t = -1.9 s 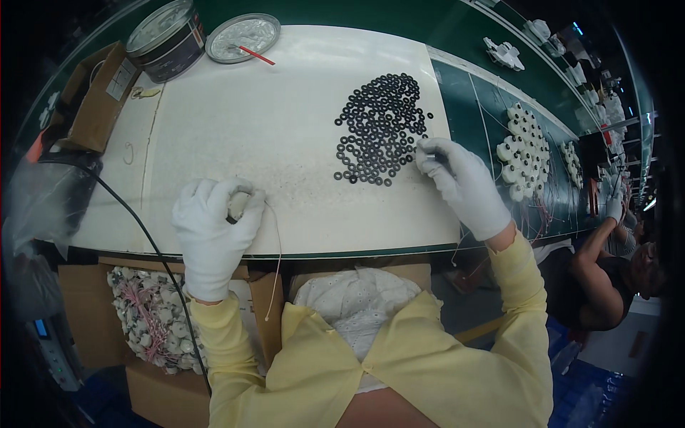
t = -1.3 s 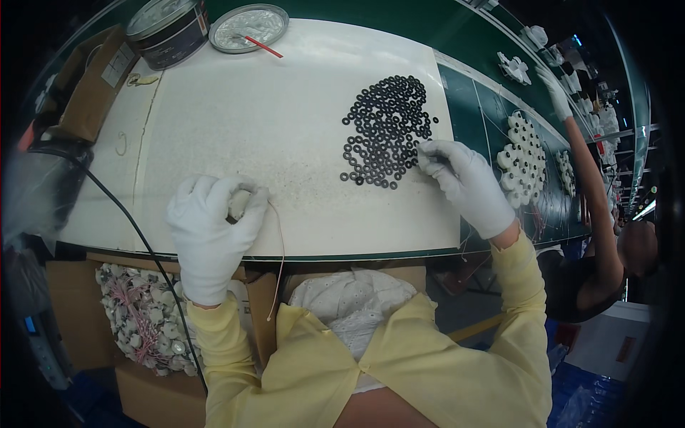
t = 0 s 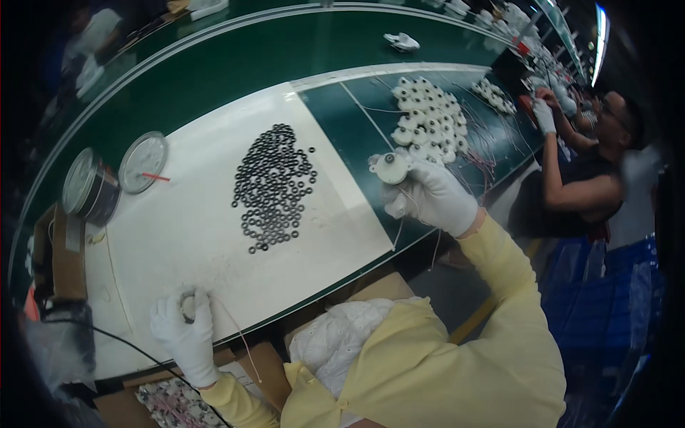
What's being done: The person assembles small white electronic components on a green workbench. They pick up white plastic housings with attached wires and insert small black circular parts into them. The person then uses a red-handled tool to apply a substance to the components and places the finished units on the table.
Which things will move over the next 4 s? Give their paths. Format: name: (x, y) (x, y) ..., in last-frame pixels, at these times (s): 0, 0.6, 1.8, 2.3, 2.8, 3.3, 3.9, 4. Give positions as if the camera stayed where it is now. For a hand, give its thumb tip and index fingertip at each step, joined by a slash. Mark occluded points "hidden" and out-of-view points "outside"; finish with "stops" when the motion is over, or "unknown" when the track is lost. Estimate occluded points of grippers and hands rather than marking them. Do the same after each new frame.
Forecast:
white round component with wires: (391, 168) (470, 160) (459, 161) hidden hidden hidden hidden hidden
white round component with wires: (189, 307) (175, 305) hidden (398, 264) (395, 231) (398, 233) (404, 214) (403, 216)
bundle of white components with pink wires: (171, 407) (171, 407) (171, 407) (171, 407) (171, 407) (187, 411) (208, 415) (208, 417)
left hand: (198, 295)/(190, 294) (182, 296)/(177, 293) (262, 339)/(256, 329) (277, 351)/(267, 337) (197, 411)/(172, 417) (172, 409)/(176, 409) (251, 409)/(225, 406) (239, 419)/(217, 413)
right hand: (406, 158)/(373, 164) (479, 152)/(471, 145) (494, 197)/(490, 173) (392, 212)/(351, 250) (388, 199)/(365, 209) (395, 199)/(367, 207) (388, 184)/(368, 192) (388, 184)/(368, 196)

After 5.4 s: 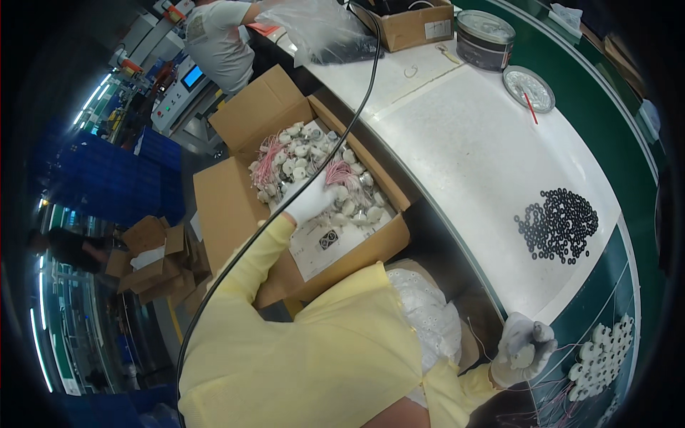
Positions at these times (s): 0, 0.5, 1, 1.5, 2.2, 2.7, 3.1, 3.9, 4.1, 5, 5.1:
white round component with wires: (523, 356) (514, 361) (505, 353) (506, 354) (510, 353) (517, 361) (524, 355) (561, 312) (552, 305) (543, 289) (539, 287)
bundle of white components with pink wires: (340, 187) (300, 159) outside (358, 5) (404, 83) (442, 88) (441, 94) stops
left hand: (333, 194)/(320, 182) (219, 110)/(227, 108) outside outside (381, 35)/(390, 34) (441, 42)/(441, 41) (405, 34)/(398, 23) (384, 59)/(386, 40) (383, 116)/(388, 94) (385, 128)/(387, 107) (385, 128)/(387, 107)
right hand: (553, 342)/(530, 334) (541, 351)/(516, 340) (530, 342)/(502, 326) (534, 340)/(507, 326) (539, 344)/(512, 326) (549, 351)/(519, 332) (555, 338)/(527, 326) (563, 310)/(574, 300) (548, 304)/(560, 295) (543, 290)/(550, 282) (544, 287)/(550, 280)

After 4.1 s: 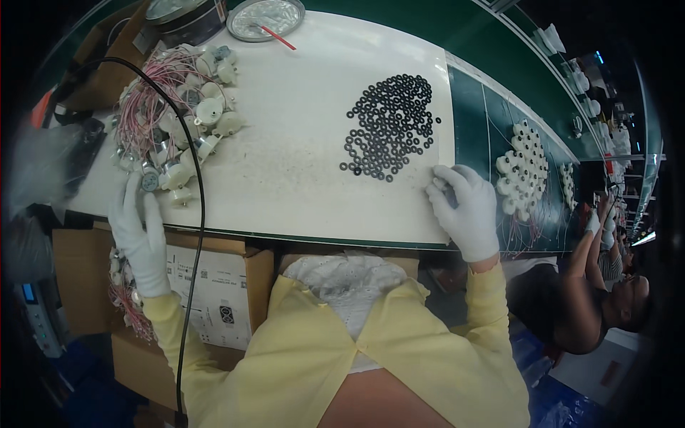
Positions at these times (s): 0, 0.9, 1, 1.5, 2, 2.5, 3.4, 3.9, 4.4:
white round component with wires: (440, 186) (420, 189) (415, 192) (414, 187) (401, 180) (411, 196) (543, 225) (525, 199) hidden
left hand: (148, 195)/(133, 172) (159, 204)/(143, 185) (159, 204)/(143, 185) (158, 206)/(144, 187) (158, 206)/(143, 187) (156, 234)/(145, 228) (243, 272)/(249, 263) (388, 240)/(415, 226) (533, 184)/(543, 154)
right hand: (434, 188)/(439, 173) (422, 191)/(421, 177) (420, 188)/(421, 178) (417, 191)/(416, 174) (414, 188)/(409, 180) (418, 208)/(416, 193) (554, 220)/(539, 211) (532, 200)/(530, 189) (534, 163)/(549, 148)

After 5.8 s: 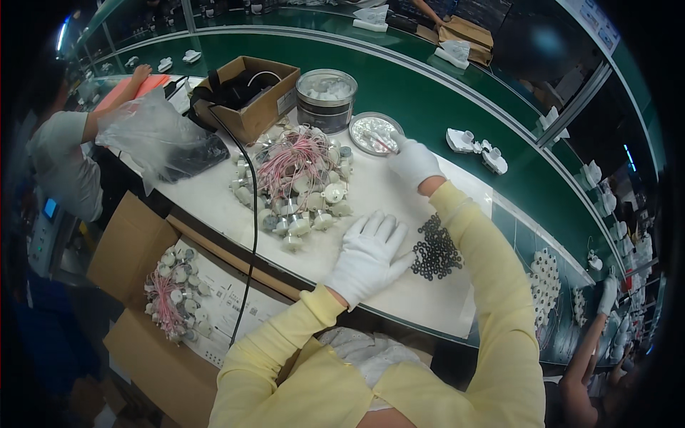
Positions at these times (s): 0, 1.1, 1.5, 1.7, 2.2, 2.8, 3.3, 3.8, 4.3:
red-handled brush: (382, 142) (391, 126) (389, 113) (386, 114) (423, 124) (576, 274) (565, 262) stops
left hand: (409, 256)/(402, 226) (410, 252)/(401, 230) (410, 253)/(402, 231) (409, 252)/(401, 230) (408, 252)/(402, 228) (381, 242)/(386, 217) (353, 218)/(350, 201) stops
right hand: (386, 152)/(393, 134) (390, 112)/(393, 127) (386, 100)/(389, 113) (382, 103)/(389, 114) (442, 100)/(431, 115) (597, 272)/(587, 267) (572, 256)/(565, 254) (569, 250)/(562, 249) (568, 252)/(560, 252)

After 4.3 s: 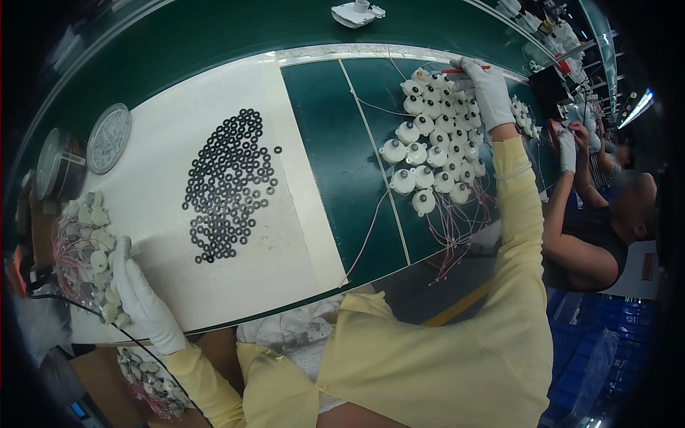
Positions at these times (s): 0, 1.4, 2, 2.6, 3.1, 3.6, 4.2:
red-handled brush: (457, 71) (470, 77) (483, 89) (480, 93) (494, 104) (495, 110) (462, 85)
right hand: (462, 58)/(451, 64) (487, 67)/(473, 70) (496, 80)/(482, 80) (496, 86)/(481, 86) (510, 98)/(497, 97) (512, 103)/(497, 103) (477, 74)/(459, 76)

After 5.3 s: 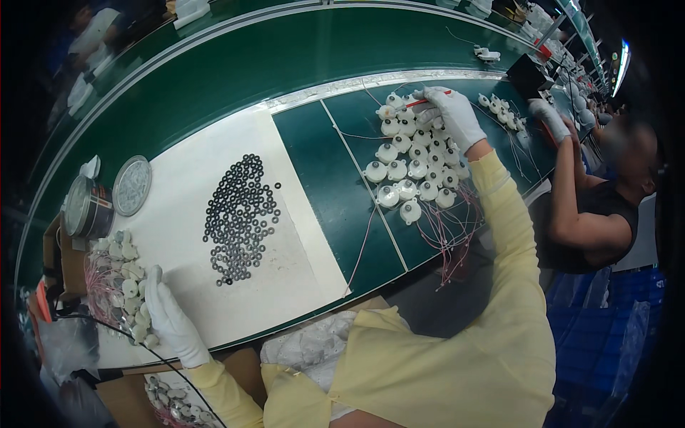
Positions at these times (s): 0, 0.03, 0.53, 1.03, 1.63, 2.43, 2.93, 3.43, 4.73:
red-handled brush: (420, 102) (420, 102) (424, 107) (433, 103) (447, 103) (464, 108) (450, 120) (454, 124) (464, 123)
right hand: (426, 88)/(415, 95) (427, 89)/(415, 96) (434, 92)/(425, 98) (442, 89)/(430, 95) (457, 90)/(444, 96) (480, 108)/(467, 102) (464, 130)/(451, 117) (470, 133)/(456, 123) (486, 135)/(472, 125)

